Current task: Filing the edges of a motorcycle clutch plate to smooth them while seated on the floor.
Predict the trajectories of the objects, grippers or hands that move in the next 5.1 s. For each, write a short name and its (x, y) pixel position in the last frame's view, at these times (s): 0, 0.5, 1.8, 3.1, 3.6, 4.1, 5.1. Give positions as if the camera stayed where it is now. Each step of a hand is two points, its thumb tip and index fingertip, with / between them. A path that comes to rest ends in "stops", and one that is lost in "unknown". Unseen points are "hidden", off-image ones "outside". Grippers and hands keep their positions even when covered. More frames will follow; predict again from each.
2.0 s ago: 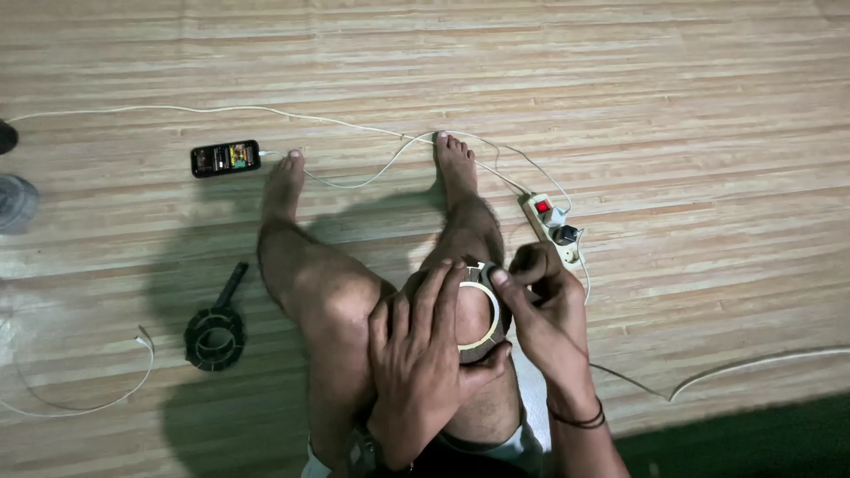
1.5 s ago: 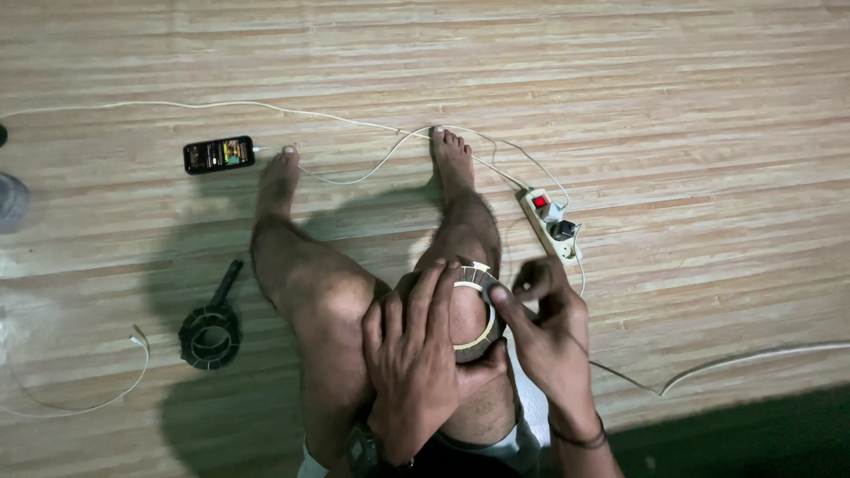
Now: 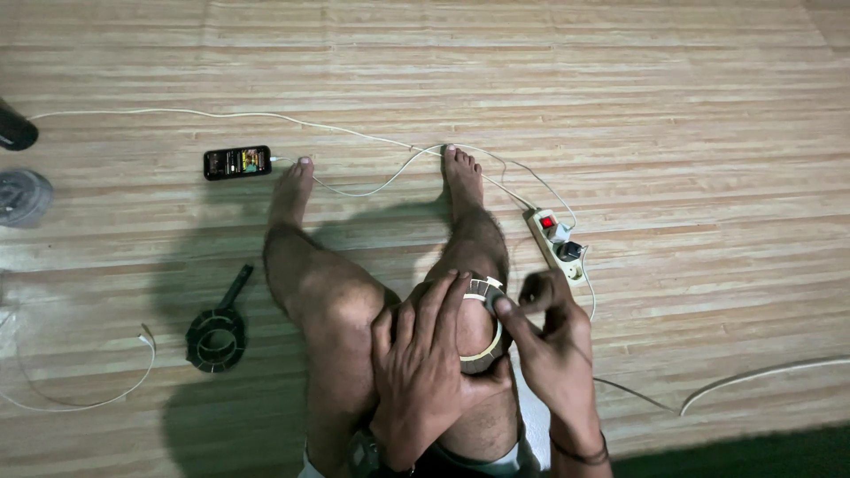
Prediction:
small gray sandpaper piece: (495, 301) (485, 279) (487, 286) (491, 285) (496, 283) (507, 297) (508, 268)
right hand: (498, 307)/(531, 324) (488, 285)/(514, 301) (492, 290)/(515, 313) (498, 292)/(519, 313) (499, 288)/(512, 309) (511, 303)/(534, 330) (511, 271)/(538, 298)

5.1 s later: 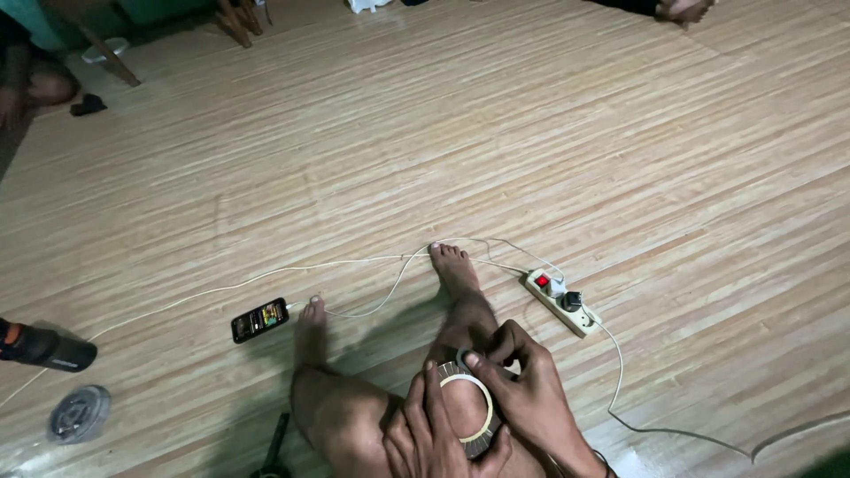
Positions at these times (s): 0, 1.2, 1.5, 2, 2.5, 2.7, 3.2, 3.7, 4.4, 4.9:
ring-shaped clutch plate: (460, 409) (459, 403) (459, 403) (462, 441) (464, 417) (467, 421) (465, 410) (464, 403) (471, 407) (459, 424)
small gray sandpaper piece: (466, 358) (470, 364) (481, 378) (490, 423) (487, 395) (488, 397) (494, 401) (492, 388) (502, 395) (496, 383)
left hand: (508, 428)/(431, 370) (506, 423)/(428, 365) (506, 424)/(430, 364) (454, 411)/(431, 399) (460, 385)/(437, 376) (457, 388)/(437, 378) (451, 388)/(437, 368) (489, 397)/(437, 365) (478, 391)/(443, 368) unknown
right hand: (469, 360)/(500, 378) (477, 368)/(502, 388) (488, 385)/(515, 407) (497, 431)/(519, 447) (494, 400)/(523, 415) (494, 401)/(520, 416) (499, 407)/(520, 423) (499, 393)/(519, 412) (506, 402)/(534, 417) (503, 392)/(528, 408)

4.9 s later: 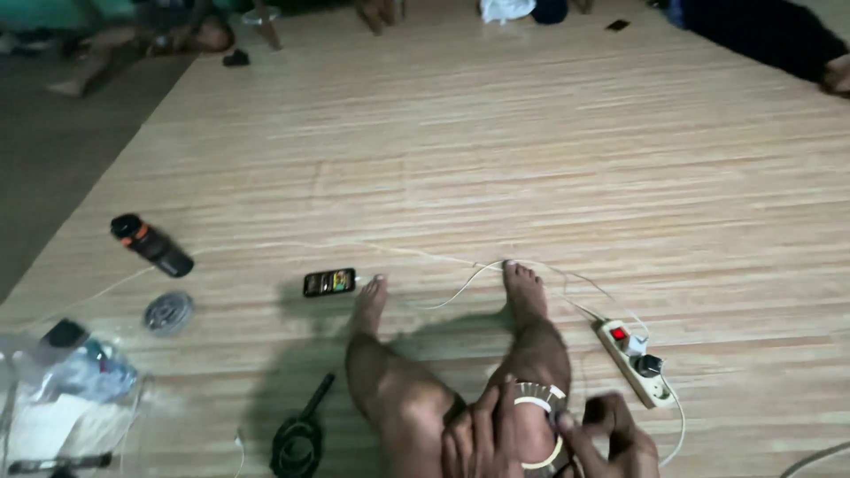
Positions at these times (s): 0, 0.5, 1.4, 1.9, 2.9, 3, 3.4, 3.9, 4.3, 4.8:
ring-shaped clutch plate: (525, 443) (508, 456) (499, 442) (503, 441) (505, 437) (502, 436) (503, 440) (508, 439) (515, 437) (539, 445)
small gray sandpaper piece: (560, 417) (544, 422) (538, 441) (540, 445) (534, 408) (539, 433) (533, 405) (543, 425) (550, 410) (571, 436)
right hand: (566, 429)/(590, 455) (555, 435)/(575, 456) (543, 448)/(568, 475) (541, 449)/outside (540, 417)/(562, 449) (542, 440)/(571, 471) (540, 412)/(559, 439) (547, 435)/(566, 459) (556, 424)/(576, 447) (576, 451)/(595, 474)

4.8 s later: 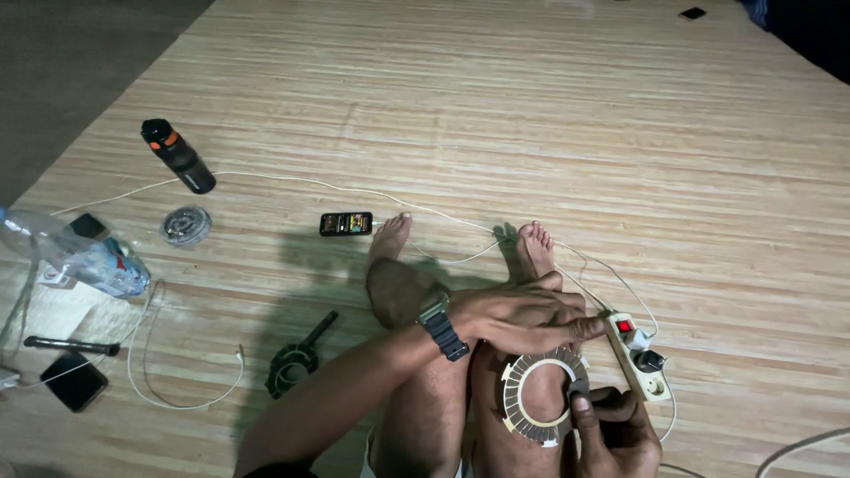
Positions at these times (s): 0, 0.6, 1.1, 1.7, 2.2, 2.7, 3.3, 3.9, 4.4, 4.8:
ring-shaped clutch plate: (545, 393) (542, 398) (540, 404) (523, 379) (517, 372) stops
small gray sandpaper piece: (578, 390) (577, 389) (577, 396) (557, 354) (550, 357) (542, 344) (536, 348) (532, 344) (548, 359) (551, 370)
left hand: (595, 329)/(572, 348) (585, 381)/(540, 348) (589, 391)/(545, 355) (567, 454)/(553, 328) (542, 420)/(512, 317) (543, 415)/(506, 322) (539, 418)/(512, 322) (543, 424)/(518, 325) (543, 420)/(511, 326) (546, 412)/(512, 321)
right hand: (580, 404)/(595, 427) (582, 402)/(597, 422) (581, 409)/(591, 430) (563, 370)/(580, 390) (555, 370)/(568, 398) (544, 357)/(561, 383) (539, 359)/(562, 385) (536, 354)/(560, 375) (550, 366)/(565, 381) (553, 374)/(574, 399)

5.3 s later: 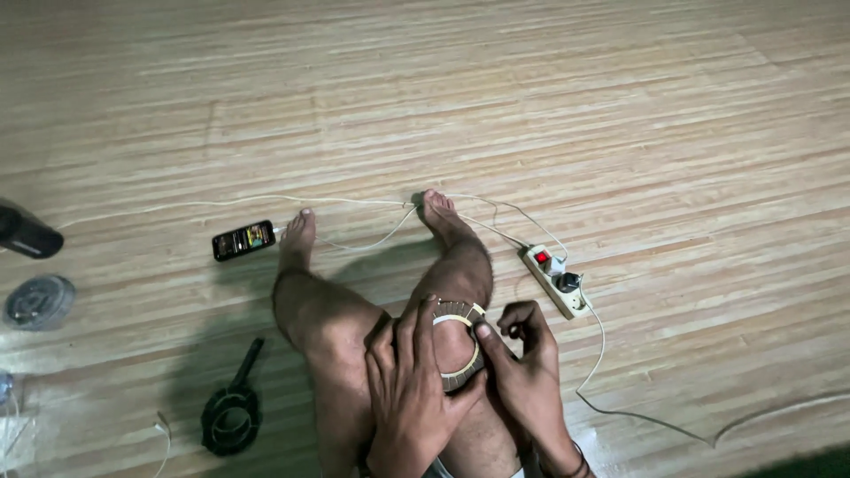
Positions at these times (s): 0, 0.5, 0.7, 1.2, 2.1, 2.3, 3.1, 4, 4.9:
small gray sandpaper piece: (478, 325) (482, 332) (471, 304) (485, 334) (481, 325) (469, 318) (466, 322) (490, 352) (484, 350)
left hand: (481, 374)/(430, 301) (485, 372)/(429, 300) (484, 374)/(428, 300) (491, 372)/(429, 303) (480, 387)/(431, 300) (485, 387)/(426, 303) (481, 389)/(422, 307) (487, 391)/(423, 317) (486, 383)/(419, 316)
right hand: (480, 331)/(496, 329) (486, 336)/(500, 328) (474, 310)/(490, 302) (487, 339)/(498, 348) (484, 328)/(499, 345) (473, 321)/(488, 336) (470, 329)/(485, 326) (497, 358)/(506, 369) (488, 352)/(509, 375)

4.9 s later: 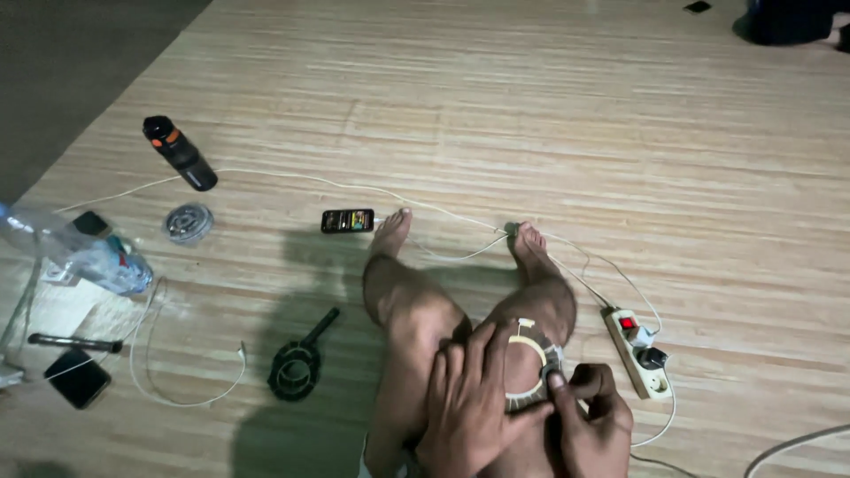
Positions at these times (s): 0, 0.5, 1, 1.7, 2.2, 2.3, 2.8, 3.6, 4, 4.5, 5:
small gray sandpaper piece: (551, 374) (549, 364) (551, 345) (553, 333) (557, 347) (558, 362) (558, 362) (554, 336) (556, 350) (549, 341) (554, 349)
left hand: (549, 404)/(504, 319) (545, 407)/(510, 318) (538, 417)/(525, 309) (549, 407)/(512, 314) (548, 414)/(517, 317) (552, 408)/(512, 317) (551, 407)/(513, 321) (550, 407)/(517, 317) (548, 408)/(518, 317) stops
right hand: (555, 378)/(571, 406) (554, 373)/(568, 400) (555, 352)/(568, 378) (562, 345)/(570, 368) (562, 358)/(572, 384) (565, 371)/(574, 398) (564, 371)/(575, 399) (557, 348)/(573, 373) (559, 358)/(575, 384) (554, 352)/(577, 379) (557, 358)/(577, 389)

